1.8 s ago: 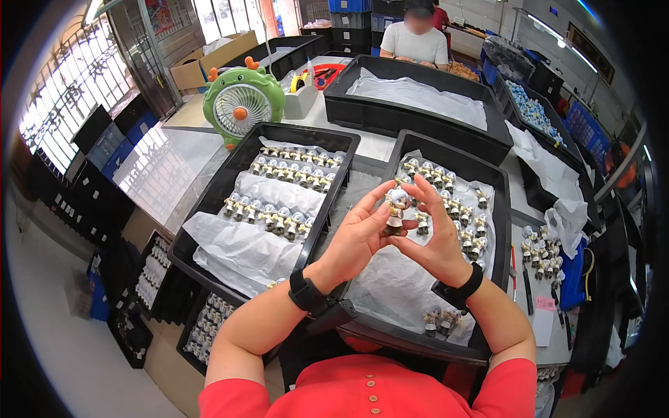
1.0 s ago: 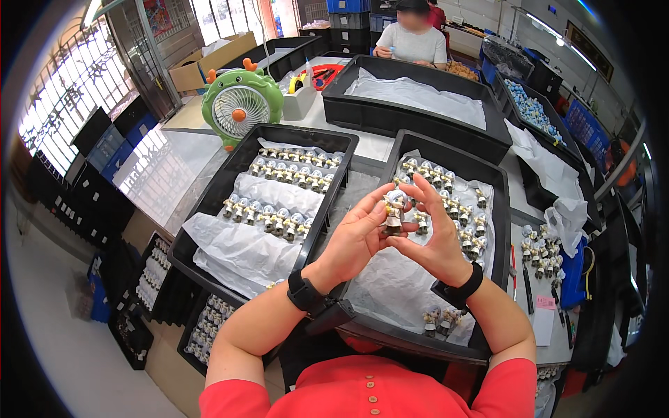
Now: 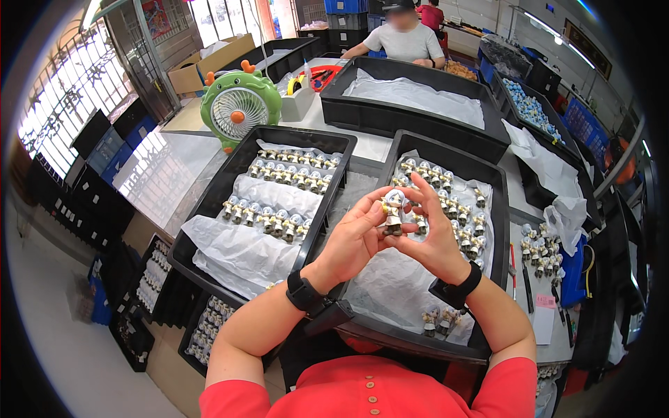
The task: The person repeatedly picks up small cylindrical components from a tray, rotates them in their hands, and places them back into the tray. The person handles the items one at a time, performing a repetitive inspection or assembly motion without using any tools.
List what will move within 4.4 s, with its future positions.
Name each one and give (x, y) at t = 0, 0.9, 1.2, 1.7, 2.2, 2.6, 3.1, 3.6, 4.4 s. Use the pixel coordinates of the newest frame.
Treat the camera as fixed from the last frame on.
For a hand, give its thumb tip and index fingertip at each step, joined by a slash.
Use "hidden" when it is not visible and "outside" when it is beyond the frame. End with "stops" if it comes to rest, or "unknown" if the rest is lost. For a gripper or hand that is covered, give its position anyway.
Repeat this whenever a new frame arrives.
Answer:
small white and gold figurine: (394, 211) (399, 221) (395, 216) (394, 213) (392, 212) (369, 212) (262, 252) (258, 277) (258, 284)
left hand: (375, 200)/(392, 187) (392, 210)/(407, 205) (383, 202)/(404, 197) (377, 200)/(400, 193) (376, 198)/(396, 192) (383, 196)/(386, 183) (268, 263)/(271, 244) (264, 283)/(256, 267) (263, 280)/(255, 279)
right hand: (394, 239)/(415, 173) (388, 247)/(407, 183) (390, 246)/(413, 176) (390, 246)/(412, 174) (391, 243)/(410, 174) (396, 237)/(410, 176) (405, 225)/(414, 172) (407, 221)/(405, 186) (409, 211)/(401, 197)

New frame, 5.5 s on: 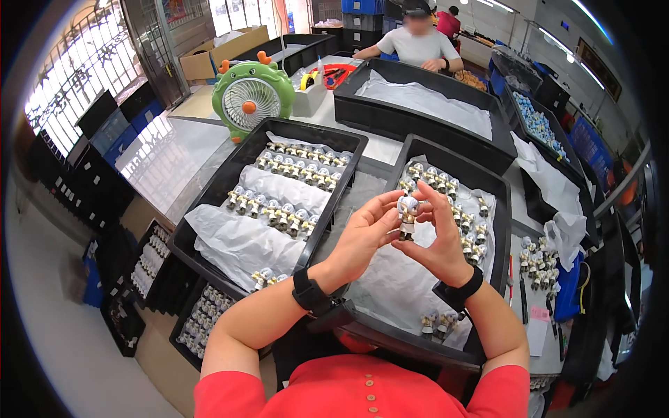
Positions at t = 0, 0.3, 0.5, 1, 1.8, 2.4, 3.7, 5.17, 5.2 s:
left hand: (396, 211)/(403, 194) (408, 223)/(402, 190) (404, 224)/(398, 195) (415, 220)/(408, 194) (406, 224)/(400, 195) (409, 228)/(400, 195) (408, 222)/(400, 196) unknown

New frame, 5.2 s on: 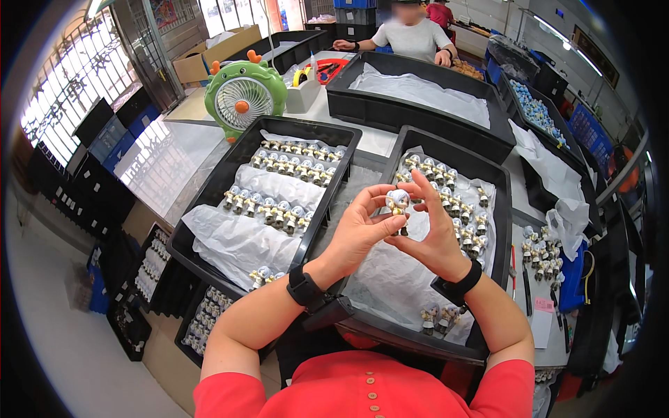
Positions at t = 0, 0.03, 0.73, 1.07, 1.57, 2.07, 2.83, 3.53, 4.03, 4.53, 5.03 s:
small white and gold figurine: (398, 211) (398, 211) (399, 212) (392, 220) (392, 214) (392, 213) (380, 207) (246, 264) (247, 270) stops
right hand: (390, 240)/(415, 170) (390, 240)/(415, 170) (392, 239)/(416, 173) (387, 248)/(409, 177) (389, 245)/(414, 172) (390, 244)/(413, 171) (400, 231)/(408, 185) (406, 219)/(407, 190) (406, 217)/(405, 195) (408, 215)/(406, 196) (417, 224)/(417, 214)

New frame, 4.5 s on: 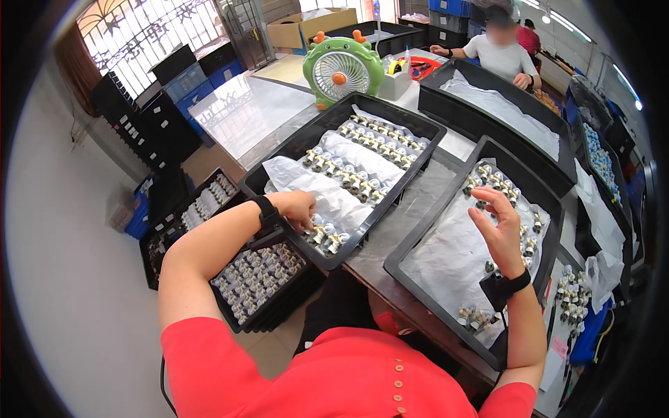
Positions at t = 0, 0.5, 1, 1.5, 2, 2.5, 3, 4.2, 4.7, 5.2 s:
small white and gold figurine: (491, 268) (491, 268) (497, 266) (453, 208) (454, 209) (460, 199) (459, 205) (460, 209) stops
left hand: (310, 230)/(307, 217) (433, 203)/(436, 194) (473, 232)/(476, 230) (457, 190)/(470, 200) (457, 194)/(462, 193) (459, 192)/(466, 187) (457, 206)/(462, 195) (463, 218)/(468, 199) stops
right hand: (474, 211)/(476, 194) (476, 226)/(478, 218) (498, 272)/(499, 263) (463, 226)/(458, 208) (464, 229)/(458, 213) (465, 225)/(479, 187) (450, 233)/(471, 185) (450, 243)/(473, 194) stops

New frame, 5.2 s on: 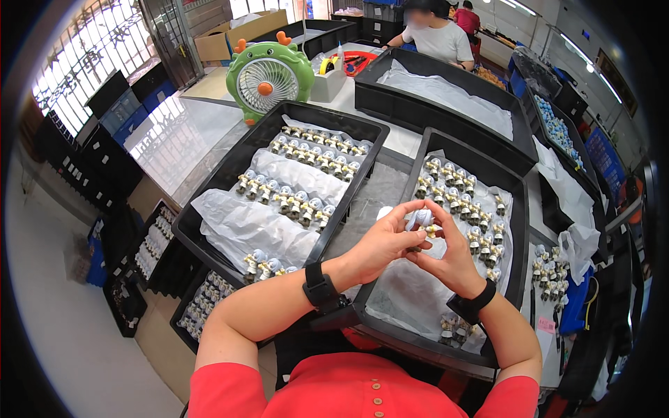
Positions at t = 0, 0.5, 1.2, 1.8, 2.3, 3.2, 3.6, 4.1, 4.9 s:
small white and gold figurine: (420, 227) (420, 227) (423, 227) (424, 224) (421, 225) (421, 222) (421, 222) (417, 226) (425, 262)
left hand: (424, 232)/(425, 206) (424, 233)/(425, 205) (422, 236)/(426, 203) (424, 235)/(423, 201) (431, 241)/(425, 202) (429, 238)/(423, 202) (428, 235)/(425, 203) (417, 241)/(427, 213) (429, 278)/(443, 258)
right hand: (411, 256)/(428, 201) (411, 255)/(429, 200) (412, 255)/(430, 199) (414, 252)/(432, 204) (416, 251)/(431, 204) (415, 250)/(433, 205) (412, 252)/(431, 207) (449, 236)/(453, 211) (515, 283)/(515, 278)

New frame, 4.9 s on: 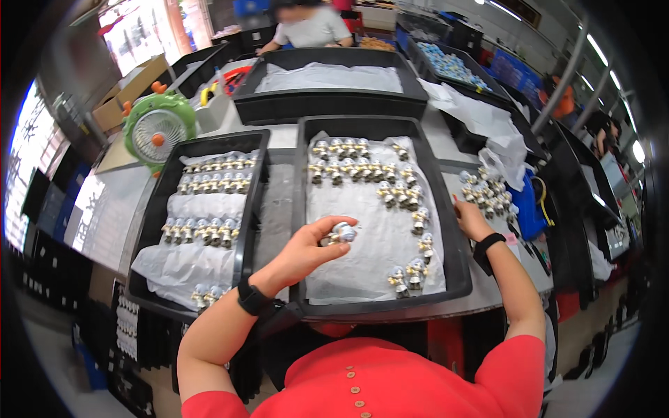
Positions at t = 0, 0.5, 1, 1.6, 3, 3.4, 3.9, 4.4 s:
small white and gold figurine: (339, 235) (342, 231) (334, 225) (337, 229) (345, 233) (350, 238) stops
tiny red sticker: hidden (396, 169) (355, 204) (344, 217) (357, 219) (359, 233) (360, 231) (358, 237)
left hand: (348, 248)/(356, 225) (354, 243)/(355, 217) (350, 233)/(341, 206) (350, 236)/(345, 214) (357, 247)/(357, 223) (362, 255)/(362, 229) stops
right hand: (455, 218)/(454, 213) (397, 175)/(391, 163) (360, 212)/(356, 201) (352, 215)/(353, 213) (364, 218)/(362, 214) (374, 225)/(364, 227) (369, 227)/(367, 226) (369, 230)/(365, 232)

